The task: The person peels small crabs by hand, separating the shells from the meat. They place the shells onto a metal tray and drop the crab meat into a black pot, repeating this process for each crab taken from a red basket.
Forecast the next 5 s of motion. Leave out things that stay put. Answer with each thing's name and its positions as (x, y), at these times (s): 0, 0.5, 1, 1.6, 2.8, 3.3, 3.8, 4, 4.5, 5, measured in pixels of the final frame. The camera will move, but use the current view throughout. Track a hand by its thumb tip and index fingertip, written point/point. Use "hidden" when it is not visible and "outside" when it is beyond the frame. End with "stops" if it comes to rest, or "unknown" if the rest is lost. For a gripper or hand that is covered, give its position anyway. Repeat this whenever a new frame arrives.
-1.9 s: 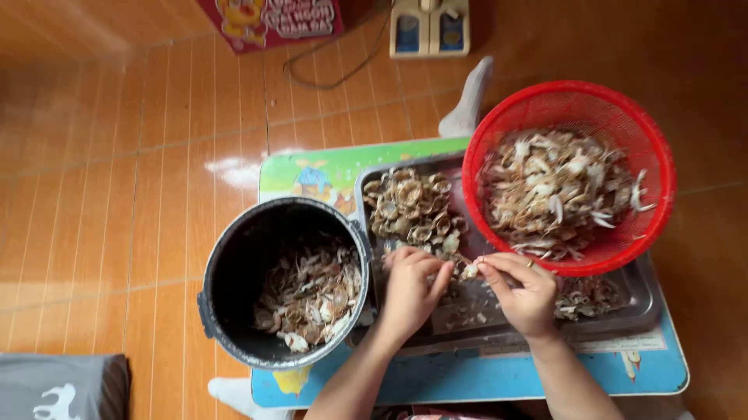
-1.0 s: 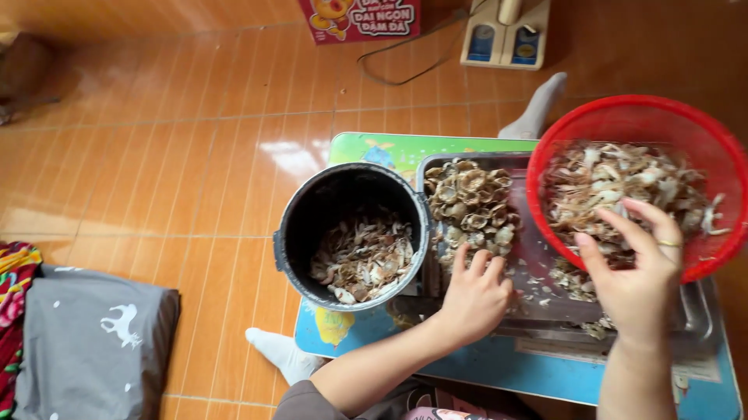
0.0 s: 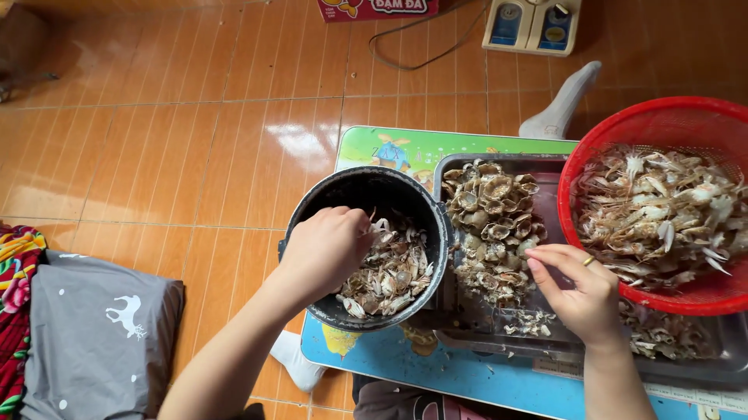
small pale crab: hidden (543, 285) (534, 263) (531, 270) (534, 254) (535, 256) (536, 266) (536, 267) (529, 270) (575, 255)
left hand: (370, 240)/(357, 238) (531, 292)/(534, 277) (531, 275)/(534, 254) (514, 271)/(526, 261) (522, 266)/(522, 250) (530, 276)/(529, 256) (530, 281)/(534, 262) (530, 281)/(533, 265) (511, 259)/(521, 257) (503, 218)/(501, 210)
right hand: (532, 260)/(534, 250) (576, 327)/(545, 285) (544, 279)/(538, 260) (538, 280)/(529, 264) (541, 269)/(540, 252) (538, 274)/(538, 259) (539, 280)/(542, 261) (540, 281)/(541, 262) (549, 285)/(546, 266) (591, 269)/(595, 250)

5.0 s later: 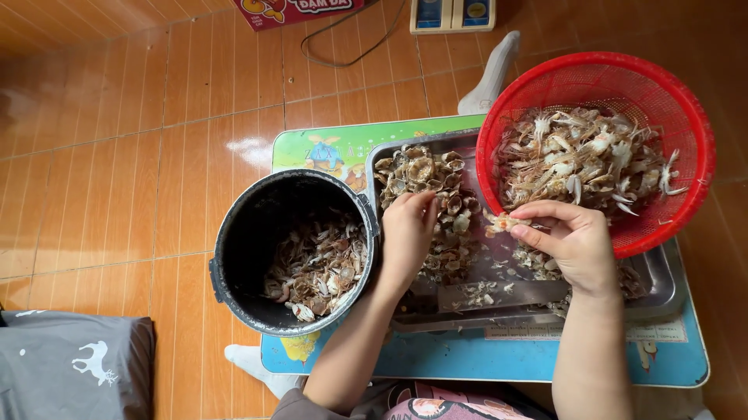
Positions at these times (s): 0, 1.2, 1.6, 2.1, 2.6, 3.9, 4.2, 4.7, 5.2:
small pale crab: (501, 223) (495, 260) (492, 265) (487, 263) (491, 256) (480, 261) (480, 262) (492, 270) (635, 161)
left hand: (435, 200)/(433, 192) (483, 270)/(474, 262) (470, 247)/(466, 243) (477, 257)/(474, 255) (473, 254)/(474, 253) (483, 267)/(471, 258) (478, 267)/(471, 263) (475, 256)/(471, 252) (467, 266)/(467, 246)
right hand: (517, 233)/(517, 215) (513, 266)/(506, 252) (513, 265)/(509, 253) (506, 269)/(497, 255) (508, 264)/(501, 251) (495, 264)/(487, 253) (494, 264)/(485, 253) (506, 264)/(502, 251) (656, 173)/(667, 162)

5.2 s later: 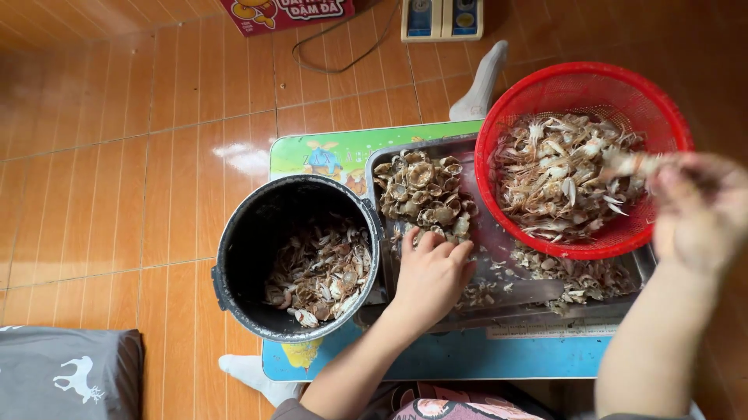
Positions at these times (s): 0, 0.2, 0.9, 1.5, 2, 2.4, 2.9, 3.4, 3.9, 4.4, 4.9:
small white crab with long claws: hidden hidden hidden hidden hidden hidden hidden hidden (425, 230) (477, 237) (460, 244)
left hand: (469, 266)/(468, 247) (464, 275)/(470, 262) (327, 242)/(334, 228) (317, 260)/(312, 263) (349, 234)/(345, 237) (341, 248)/(336, 245) (336, 260)/(335, 247) (324, 249)/(331, 246) (409, 280)/(421, 244) (453, 251)/(449, 232) (453, 256)/(449, 252)
right hand: (651, 176)/(662, 166) (625, 175)/(640, 152) (476, 227)/(477, 217) (466, 234)/(466, 227) (468, 233)/(468, 226) (468, 234)/(468, 227) (463, 236)/(463, 228) (462, 238)/(462, 230) (494, 243)/(468, 242) (492, 247)/(480, 234) (472, 261)/(466, 251)

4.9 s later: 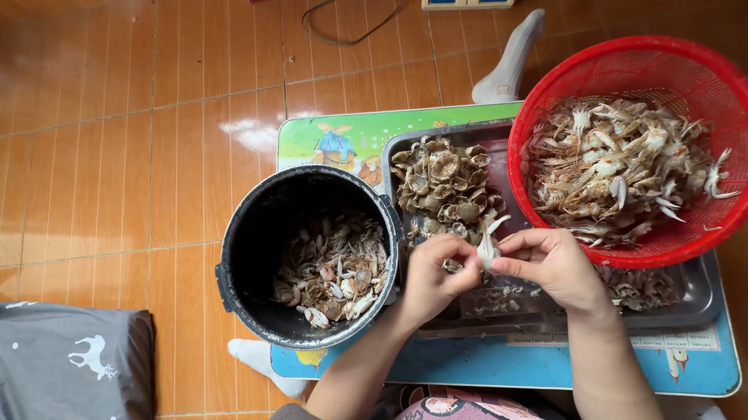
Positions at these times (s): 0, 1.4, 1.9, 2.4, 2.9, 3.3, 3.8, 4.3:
small white crab with long claws: (487, 247) (491, 240) (488, 250) (492, 243) (573, 239) (664, 249) (648, 248) (639, 248)
steel knife: (493, 301) (493, 301) (493, 301) (493, 301) (508, 296) (522, 300) (541, 291) (534, 293)
left hand: (481, 262)/(476, 256) (478, 256)/(481, 242) (478, 254)/(477, 247) (486, 258)/(488, 239) (454, 319)/(473, 280) (452, 339)/(475, 309) (470, 333)/(481, 303) (469, 333)/(477, 306)
right hand: (499, 265)/(493, 254) (502, 255)/(502, 242) (500, 265)/(500, 251) (503, 260)/(502, 243) (583, 249)/(582, 228) (677, 264)/(665, 243) (649, 265)/(649, 247) (638, 268)/(650, 254)

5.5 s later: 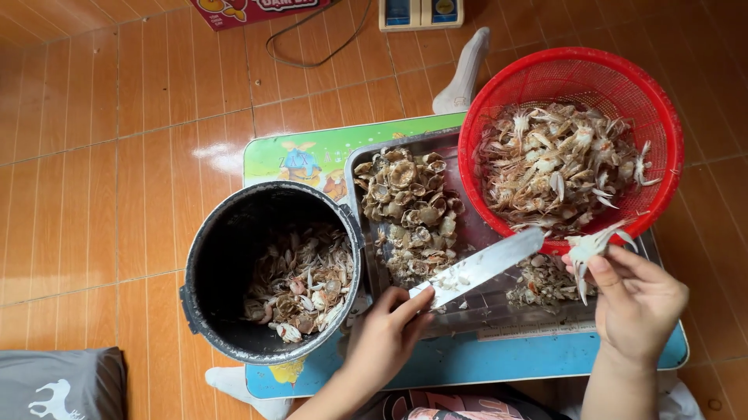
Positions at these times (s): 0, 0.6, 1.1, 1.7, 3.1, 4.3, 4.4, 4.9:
small white crab with long claws: (588, 247) (473, 230) (475, 236) (469, 234) (484, 243) (468, 256) (469, 254) (462, 256)
steel knife: (470, 272) (462, 300) stops
left hand: (429, 320)/(432, 294) (451, 275)/(439, 247) (452, 261)/(452, 242) (461, 259)/(454, 240) (426, 234)/(421, 221) (451, 256)/(456, 251) (456, 261)/(460, 252) (454, 260)/(450, 256)
right hand: (597, 262)/(597, 248) (489, 236)/(477, 220) (487, 247)/(479, 228) (471, 251)/(466, 236) (504, 237)/(500, 223) (484, 253)/(481, 243) (484, 253)/(480, 243) (471, 259)/(468, 238)

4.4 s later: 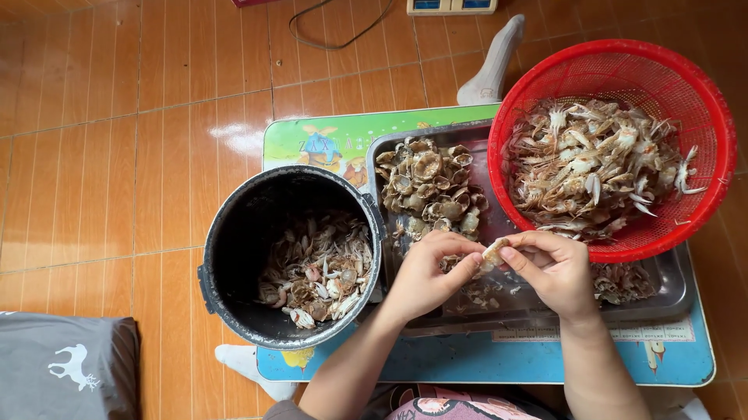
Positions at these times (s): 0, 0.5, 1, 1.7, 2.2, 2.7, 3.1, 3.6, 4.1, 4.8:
small white crab with long claws: (492, 253) (484, 254) (496, 257) (489, 257) (491, 258) (488, 252) (476, 254) (476, 258) (482, 254) (514, 241)
left hand: (479, 260)/(483, 251) (477, 259)/(472, 254) (471, 250)/(476, 253) (489, 276)/(476, 260) (477, 261)/(475, 256) (464, 252)/(461, 243) (482, 265)/(468, 260) (469, 256)/(467, 256) (450, 247)/(461, 238) (465, 249)/(453, 252)
right hand: (507, 253)/(504, 242) (492, 259)/(491, 236) (512, 245)/(512, 226) (503, 252)/(502, 228) (504, 251)/(502, 227) (505, 245)/(506, 217) (488, 255)/(490, 230) (487, 255)/(489, 232) (501, 246)/(504, 222) (541, 233)/(549, 214)

